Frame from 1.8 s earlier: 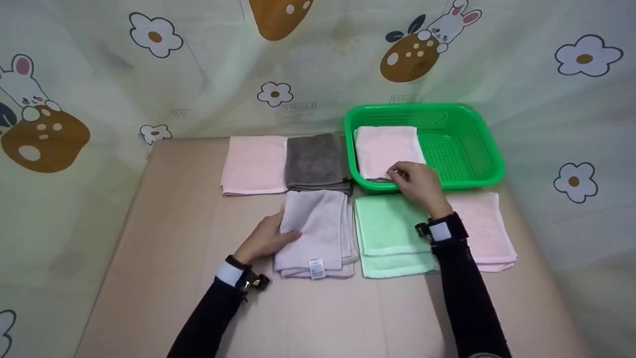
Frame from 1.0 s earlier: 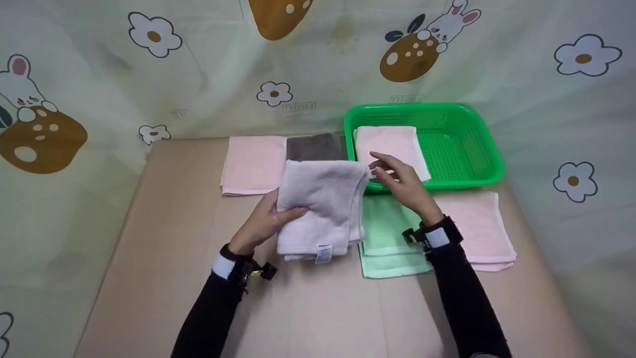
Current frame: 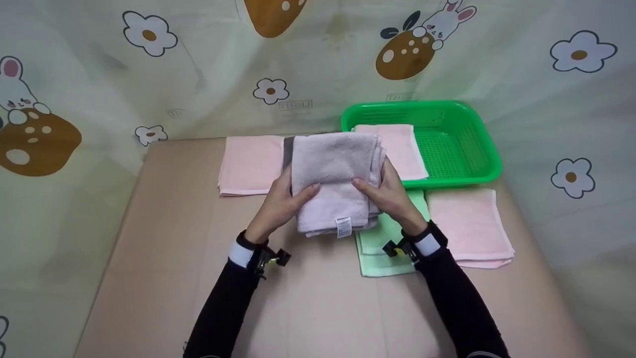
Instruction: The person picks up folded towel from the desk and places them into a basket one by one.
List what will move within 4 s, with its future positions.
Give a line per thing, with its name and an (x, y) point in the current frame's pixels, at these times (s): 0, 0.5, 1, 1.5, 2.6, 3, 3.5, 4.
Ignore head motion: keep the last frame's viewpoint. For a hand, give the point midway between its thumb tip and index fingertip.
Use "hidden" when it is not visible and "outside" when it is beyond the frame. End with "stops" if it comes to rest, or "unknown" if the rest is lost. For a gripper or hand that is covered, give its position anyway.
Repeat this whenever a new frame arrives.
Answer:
light lavender-gray towel: (337, 183) (372, 154) (396, 132) (387, 143) (382, 146) stops
left hand: (311, 175) (336, 151) (373, 143) (368, 152) (363, 156) stops
right hand: (355, 166) (394, 143) (417, 121) (406, 132) (392, 145) stops

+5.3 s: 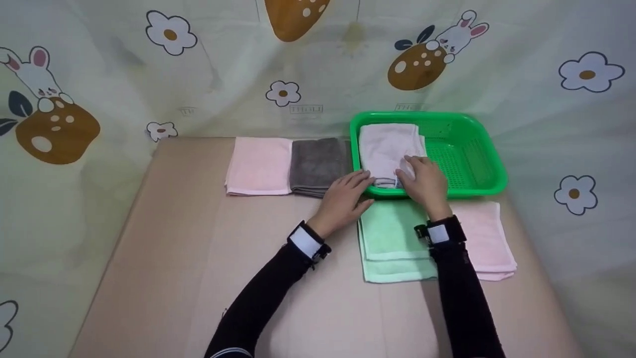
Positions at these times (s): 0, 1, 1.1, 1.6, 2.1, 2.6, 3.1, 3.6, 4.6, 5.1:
dark gray towel: (320, 165) (322, 167) (323, 167) (323, 172) (322, 204) (314, 232) (310, 257) (306, 257) (309, 257) (313, 257)
green plastic basket: (429, 154) (429, 154) (429, 154) (429, 154) (429, 154) (429, 154) (429, 154) (427, 155) (371, 156) (370, 156)
left hand: (370, 192) (321, 167) (322, 169) (318, 182) (313, 216) (300, 244) (297, 264) (279, 235) (282, 236) (293, 235)
right hand: (398, 167) (398, 167) (398, 167) (398, 168) (399, 167) (398, 168) (400, 166) (480, 166) (433, 165) (432, 161)

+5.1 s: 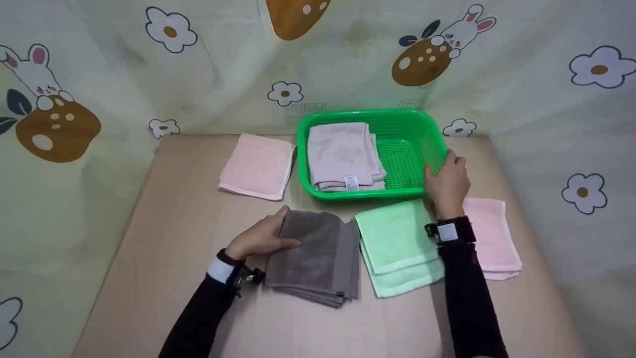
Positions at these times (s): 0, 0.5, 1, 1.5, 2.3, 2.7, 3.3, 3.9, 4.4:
dark gray towel: (314, 257) (323, 217) (326, 202) (360, 168) (412, 147) (403, 155) (399, 160) stops
left hand: (294, 234) (295, 206) (292, 189) (317, 160) (388, 149) (385, 161) (387, 177) (380, 176) (385, 170)

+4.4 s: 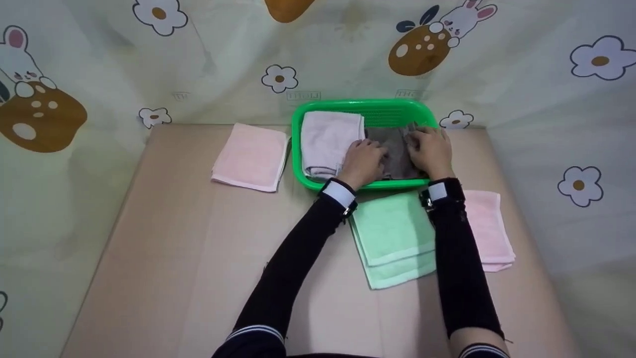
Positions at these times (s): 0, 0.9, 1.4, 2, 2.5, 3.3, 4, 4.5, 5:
pink towel: (250, 157) (250, 157) (255, 157) (258, 168) (269, 204) (283, 223) (304, 238) (313, 239) (313, 239)
left hand: (381, 161) (260, 146) (225, 169) (234, 177) (244, 215) (256, 236) (283, 246) (289, 250) (291, 250)
right hand: (406, 142) (435, 149) (435, 150) (435, 150) (434, 150) (435, 149) (392, 158) (332, 219) (331, 225)

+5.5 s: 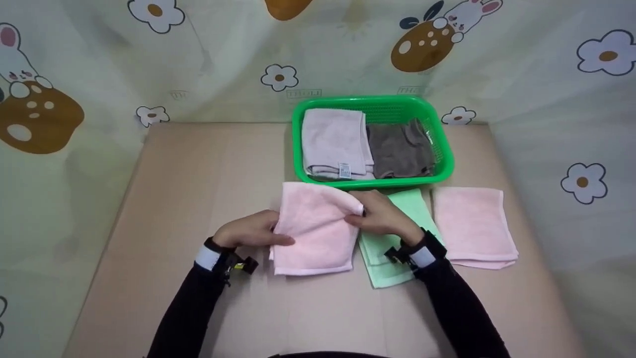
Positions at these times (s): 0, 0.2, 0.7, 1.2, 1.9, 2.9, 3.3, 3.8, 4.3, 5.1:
pink towel: (316, 229) (319, 215) (369, 152) (414, 128) (412, 133) (398, 146) (396, 146) (396, 147) (405, 146) (405, 146)
left hand: (290, 242) (294, 230) (343, 171) (380, 136) (388, 143) (383, 156) unknown
right hand: (340, 215) (344, 201) (393, 140) (441, 106) (441, 112) (415, 133) (414, 138) (414, 135) (424, 141) (423, 146)

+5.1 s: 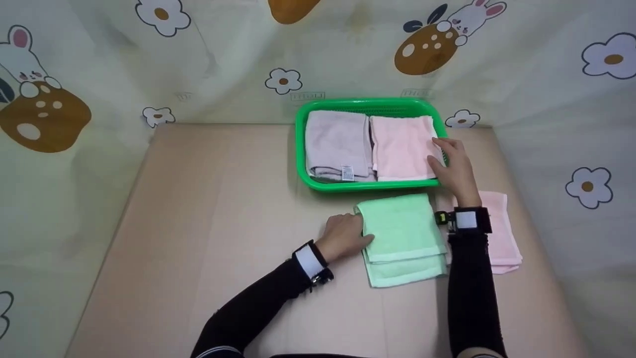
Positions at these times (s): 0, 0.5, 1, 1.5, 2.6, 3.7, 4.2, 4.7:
mint green towel: (401, 240) (385, 241) (345, 241) (343, 241) (343, 234) (342, 138) (376, 137) (410, 140)
left hand: (361, 236) (340, 239) (304, 237) (306, 237) (304, 231) (309, 137) (348, 135) (382, 144)
right hand: (427, 149) (428, 150) (428, 151) (370, 226) (362, 223) (362, 125) (395, 124) (435, 125)

